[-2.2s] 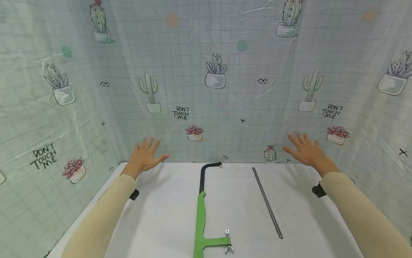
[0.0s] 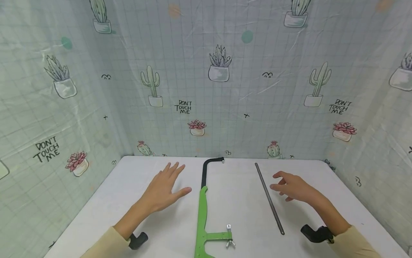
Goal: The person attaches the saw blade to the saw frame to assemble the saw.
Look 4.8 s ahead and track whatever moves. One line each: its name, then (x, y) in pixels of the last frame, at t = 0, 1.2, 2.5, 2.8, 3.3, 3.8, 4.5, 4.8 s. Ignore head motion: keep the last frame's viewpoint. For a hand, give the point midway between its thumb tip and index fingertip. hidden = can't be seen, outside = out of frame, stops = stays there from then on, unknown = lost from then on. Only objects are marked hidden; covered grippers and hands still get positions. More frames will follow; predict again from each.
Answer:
gray metal saw blade: (269, 199) (269, 199) (269, 199) (269, 199) (269, 199) (268, 197) (260, 190) (253, 189)
left hand: (186, 178) (221, 238) (218, 243) stops
right hand: (272, 183) (268, 199) (270, 201) (270, 203) (270, 203) (268, 201) (260, 194) (252, 193)

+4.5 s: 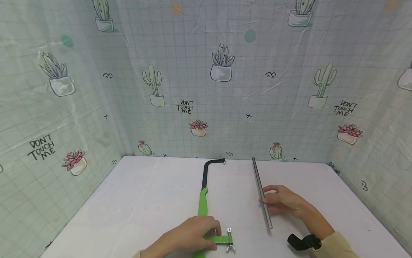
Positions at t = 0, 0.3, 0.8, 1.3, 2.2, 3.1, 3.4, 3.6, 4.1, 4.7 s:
gray metal saw blade: (262, 193) (254, 191) (243, 192) (238, 193) (235, 195) (234, 196) (233, 196) (231, 196) stops
right hand: (262, 196) (254, 195) (243, 196) (238, 197) (235, 200) (235, 199) (234, 200) (232, 201) (230, 204) (229, 206)

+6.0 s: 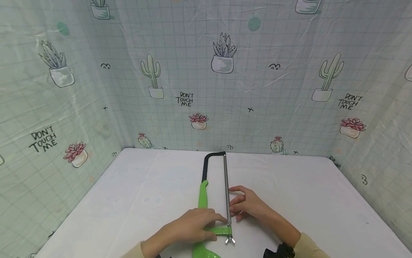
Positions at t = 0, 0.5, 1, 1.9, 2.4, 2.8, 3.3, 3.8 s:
right hand: (229, 200) (229, 203) (229, 208) (235, 243) stops

